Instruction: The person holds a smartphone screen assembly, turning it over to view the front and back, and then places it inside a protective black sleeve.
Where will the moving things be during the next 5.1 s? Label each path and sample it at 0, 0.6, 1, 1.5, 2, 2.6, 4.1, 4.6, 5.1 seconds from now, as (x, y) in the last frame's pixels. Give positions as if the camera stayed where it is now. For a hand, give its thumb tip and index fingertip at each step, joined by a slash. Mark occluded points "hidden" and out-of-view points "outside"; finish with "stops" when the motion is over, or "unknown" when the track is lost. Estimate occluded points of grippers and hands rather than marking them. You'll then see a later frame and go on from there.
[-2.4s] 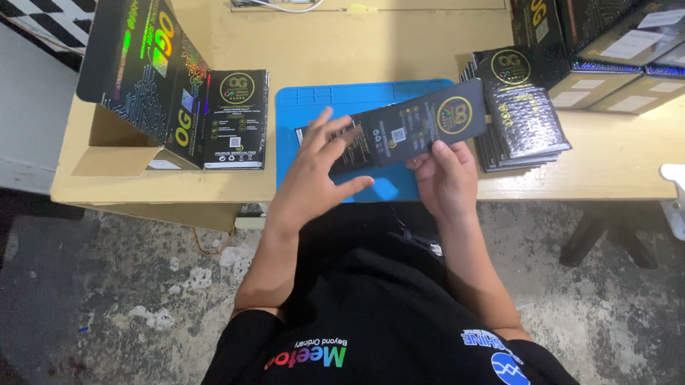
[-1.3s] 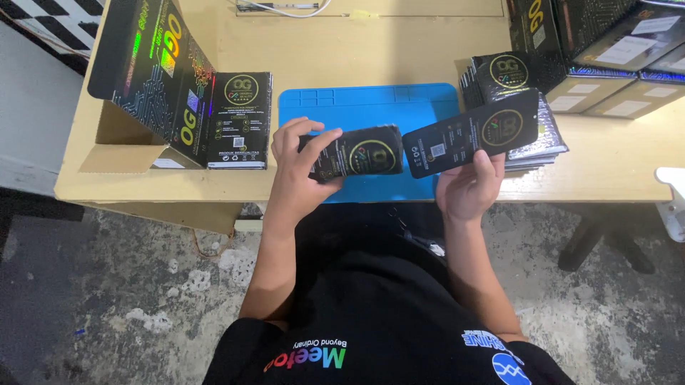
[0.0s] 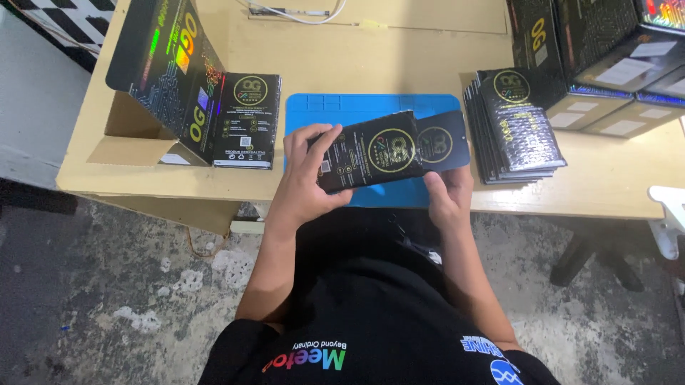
black sleeve with gold logo: (364, 153) (364, 154) (363, 144) (425, 150) (479, 138) (537, 126) (534, 120) stops
black sleeve with gold logo: (247, 120) (247, 120) (247, 120) (247, 120) (247, 120) (251, 124) (386, 155) (383, 156) (375, 163)
left hand: (351, 189)/(343, 124) (351, 191)/(343, 126) (358, 185)/(325, 116) (398, 181)/(370, 115) (300, 150)/(290, 131) (285, 166)/(268, 146) (365, 185)/(369, 132) (365, 186)/(355, 123) (354, 178)/(356, 130)
right hand: (430, 173)/(443, 135) (409, 188)/(414, 142) (402, 193)/(426, 134) (399, 183)/(396, 170) (474, 182)/(525, 143) (569, 144)/(577, 120) (437, 167)/(435, 169) (435, 156)/(428, 157) (401, 182)/(396, 174)

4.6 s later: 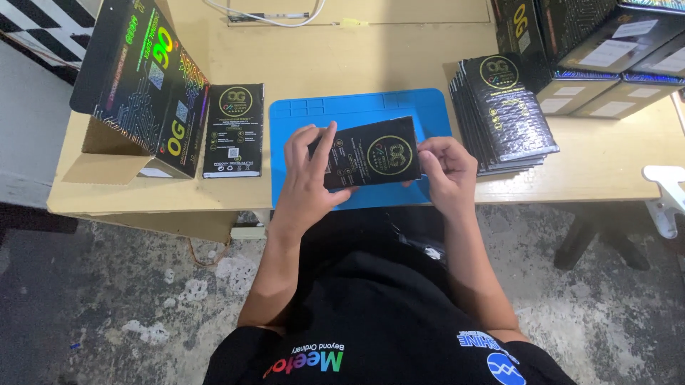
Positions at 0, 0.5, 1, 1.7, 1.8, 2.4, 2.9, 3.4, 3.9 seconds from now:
black sleeve with gold logo: (366, 154) (358, 161) (334, 139) (345, 138) (361, 148) (343, 179) stops
black glass screen protector: hidden hidden (410, 141) (441, 107) (428, 114) (378, 152) (380, 149) (375, 151) (366, 141)
left hand: (353, 185)/(337, 123) (342, 178)/(338, 130) (321, 164)/(300, 114) (339, 168)/(317, 117) (362, 178)/(334, 127) (334, 178)/(334, 166) (336, 185)/(332, 163) (335, 182)/(331, 161) (320, 165)/(309, 136)
right hand: (418, 151)/(411, 152) (386, 180)/(381, 171) (425, 153)/(416, 153) (471, 142)/(465, 132) (462, 146)/(456, 136) (433, 154)/(425, 143) (444, 150)/(444, 137) (425, 154)/(427, 150) (409, 173)/(412, 173)

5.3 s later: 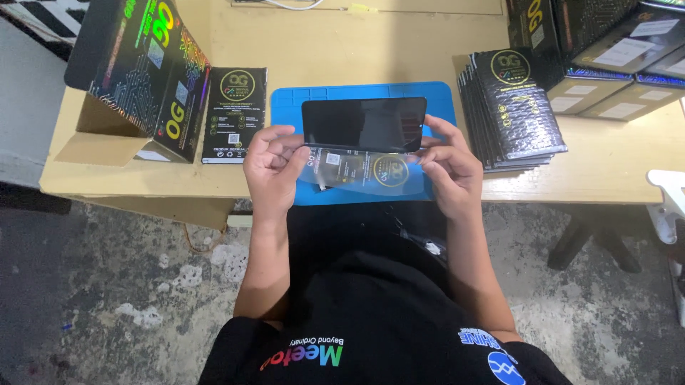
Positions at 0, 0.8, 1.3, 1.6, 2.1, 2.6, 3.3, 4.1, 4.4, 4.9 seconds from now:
black glass screen protector: (364, 124) (368, 127) (371, 130) (369, 132) (367, 135) (368, 131) (366, 131) (363, 151) stops
clear printed backing film: (364, 171) (366, 172) (368, 173) (363, 178) (361, 181) (368, 173) (368, 167) (365, 152) stops
left hand: (304, 148)/(288, 131) (305, 150)/(300, 130) (307, 150)/(303, 131) (304, 148)/(302, 130) (302, 150)/(298, 134) (307, 152)/(302, 134) (309, 156)/(304, 136) (318, 171)/(323, 146) (318, 171)/(324, 144) (318, 166)/(325, 149)
right hand: (427, 162)/(423, 167) (429, 168)/(426, 170) (431, 171)/(427, 172) (424, 184)/(420, 183) (423, 188)/(420, 188) (431, 170)/(427, 171) (430, 164)/(425, 166) (435, 160)/(432, 152) (430, 158)/(425, 149) (426, 162)/(421, 162)

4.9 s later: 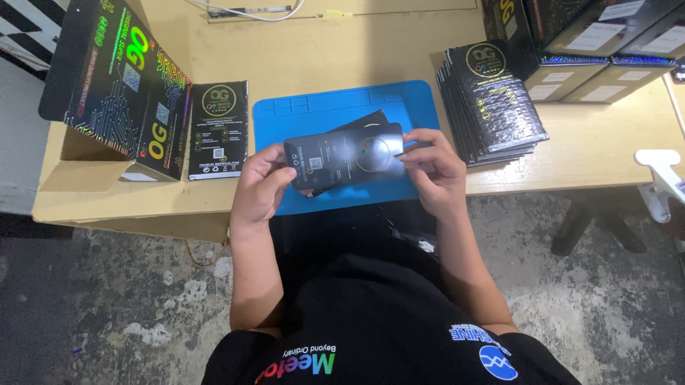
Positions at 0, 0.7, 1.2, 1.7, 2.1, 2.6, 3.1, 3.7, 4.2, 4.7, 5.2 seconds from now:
black glass screen protector: (344, 156) (345, 162) (347, 165) (352, 169) stops
left hand: (303, 172)/(309, 154) (286, 156)/(302, 158) (279, 161)/(293, 162) (286, 159)/(300, 162) (289, 160)/(301, 167) (292, 162)/(304, 165) (291, 165)/(302, 164) (292, 163)/(303, 165) (296, 163)/(307, 165) (298, 165)/(310, 168) (293, 164)/(304, 167)
right hand: (410, 159)/(404, 160) (409, 164)/(404, 163) (410, 162)/(405, 163) (416, 155)/(410, 159) stops

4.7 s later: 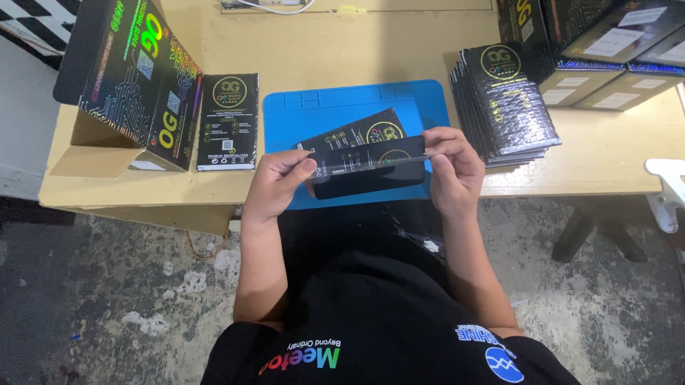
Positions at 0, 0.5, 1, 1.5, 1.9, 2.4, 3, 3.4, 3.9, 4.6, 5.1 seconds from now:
black glass screen protector: (366, 169) (362, 170) (370, 174) (368, 177) (361, 168) (359, 159) (348, 111) (342, 100) (350, 110) stops
left hand: (308, 161)/(320, 165) (303, 159)/(314, 163) (317, 165)/(327, 167) (320, 160)/(330, 170) (310, 156)/(321, 160) (300, 153)/(311, 154) (302, 148)/(310, 139) (308, 151)/(310, 139) (313, 156)/(314, 146) stops
right hand: (438, 152)/(430, 156) (434, 153)/(427, 157) (441, 155)/(434, 161) (442, 170)/(437, 175) (432, 177)/(428, 183) (430, 167)/(426, 172) (424, 158)/(413, 159) (405, 164)/(396, 163) (373, 184)/(367, 180) (343, 192)/(328, 166) (342, 192)/(330, 152)

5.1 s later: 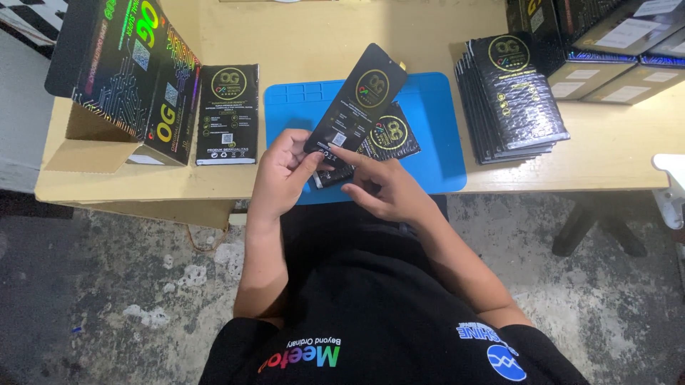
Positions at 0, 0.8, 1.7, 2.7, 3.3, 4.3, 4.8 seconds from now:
black glass screen protector: (356, 108) (355, 105) (362, 121) (339, 105) (307, 103) (294, 124) (299, 115)
left hand: (320, 153)/(321, 140) (323, 157)/(321, 144) (324, 162)/(324, 150) (318, 162)/(302, 131) (318, 160)/(295, 125) (323, 173)/(298, 128) (320, 167)/(294, 139)
right hand: (346, 187)/(333, 147) (341, 193)/(326, 158) (395, 147)/(415, 94) (377, 158)/(395, 103) (370, 160)/(377, 110) (342, 163)/(333, 147) (344, 175)/(328, 151)

